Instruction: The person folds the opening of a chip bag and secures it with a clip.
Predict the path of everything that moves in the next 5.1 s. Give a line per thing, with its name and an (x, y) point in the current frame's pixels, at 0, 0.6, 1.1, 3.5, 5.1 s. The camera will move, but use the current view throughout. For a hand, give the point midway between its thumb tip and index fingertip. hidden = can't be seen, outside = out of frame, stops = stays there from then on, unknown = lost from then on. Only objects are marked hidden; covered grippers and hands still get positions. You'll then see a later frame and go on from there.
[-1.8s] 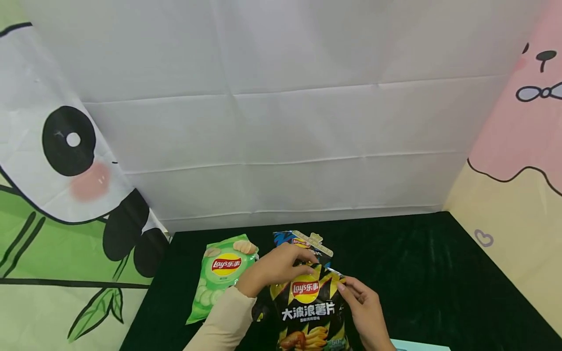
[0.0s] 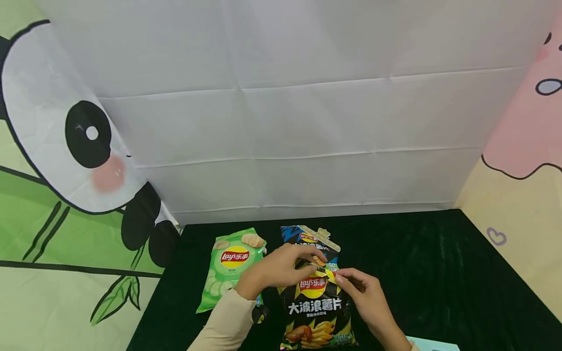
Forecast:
teal bag clip: (430, 345) (430, 345) (430, 345) (411, 332) (409, 327)
right hand: (326, 273) (331, 276) (334, 279) (398, 323) (403, 322)

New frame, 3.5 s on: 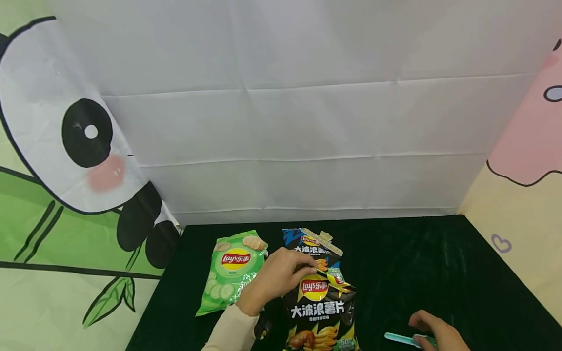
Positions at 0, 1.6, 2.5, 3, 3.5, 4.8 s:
teal bag clip: (416, 341) (414, 336) (373, 282) (352, 285) (340, 285) (331, 279)
left hand: (309, 269) (310, 267) (307, 266) (307, 269) (299, 264) (301, 265)
right hand: (402, 330) (407, 329) (369, 282) (352, 280) (340, 279) (330, 271)

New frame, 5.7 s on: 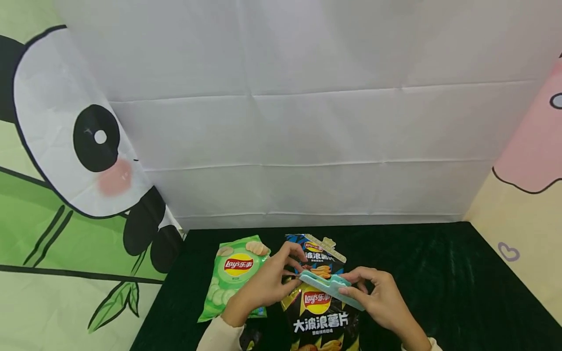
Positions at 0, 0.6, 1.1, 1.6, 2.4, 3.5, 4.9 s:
black and yellow chip bag: (321, 322) (317, 323) (318, 327) (318, 328) (354, 283) (390, 269) (395, 273)
teal bag clip: (333, 288) (328, 289) (331, 288) (329, 287) (368, 249) (399, 240) (398, 249)
left hand: (296, 266) (280, 276) (293, 317) (293, 323) (320, 304) (360, 294) (372, 295)
right hand: (331, 282) (328, 287) (335, 282) (326, 337) (361, 293) (402, 272) (409, 271)

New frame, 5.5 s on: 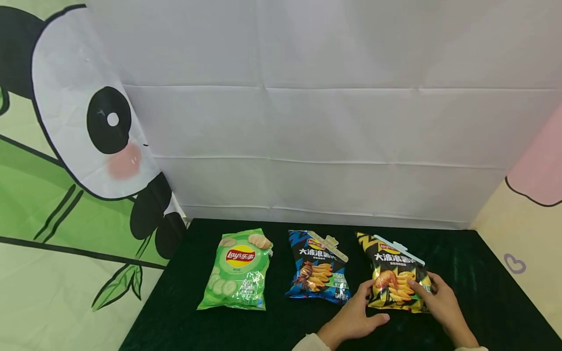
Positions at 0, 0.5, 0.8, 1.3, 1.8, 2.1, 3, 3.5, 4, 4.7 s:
green chip bag: (237, 270) (237, 270) (237, 270) (237, 270) (237, 270) (238, 269) (237, 266) (248, 265) (272, 272) (304, 296)
left hand: (374, 295) (332, 268) (259, 259) (204, 274) (203, 274) (204, 271) (210, 274) (219, 275) (236, 279) (266, 301)
right hand: (408, 273) (415, 269) (405, 263) (328, 259) (261, 277) (253, 276) (245, 277) (260, 275) (287, 277) (323, 297)

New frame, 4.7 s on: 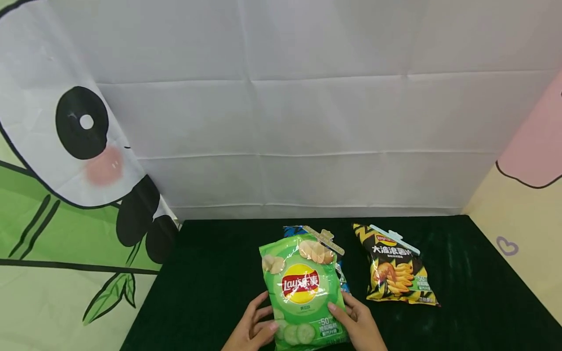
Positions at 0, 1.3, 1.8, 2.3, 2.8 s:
green chip bag: (303, 294) (325, 321) stops
left hand: (264, 302) (315, 265) (317, 265) (315, 268) (317, 270)
right hand: (322, 293) (344, 310) (346, 301) (345, 301) (350, 290)

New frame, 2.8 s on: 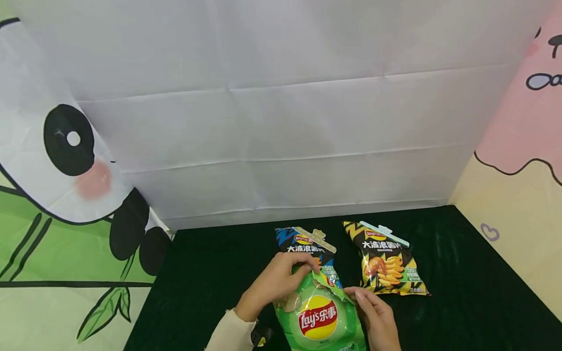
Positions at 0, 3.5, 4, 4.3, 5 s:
left hand: (308, 268) (256, 293) unknown
right hand: (342, 286) (332, 305) stops

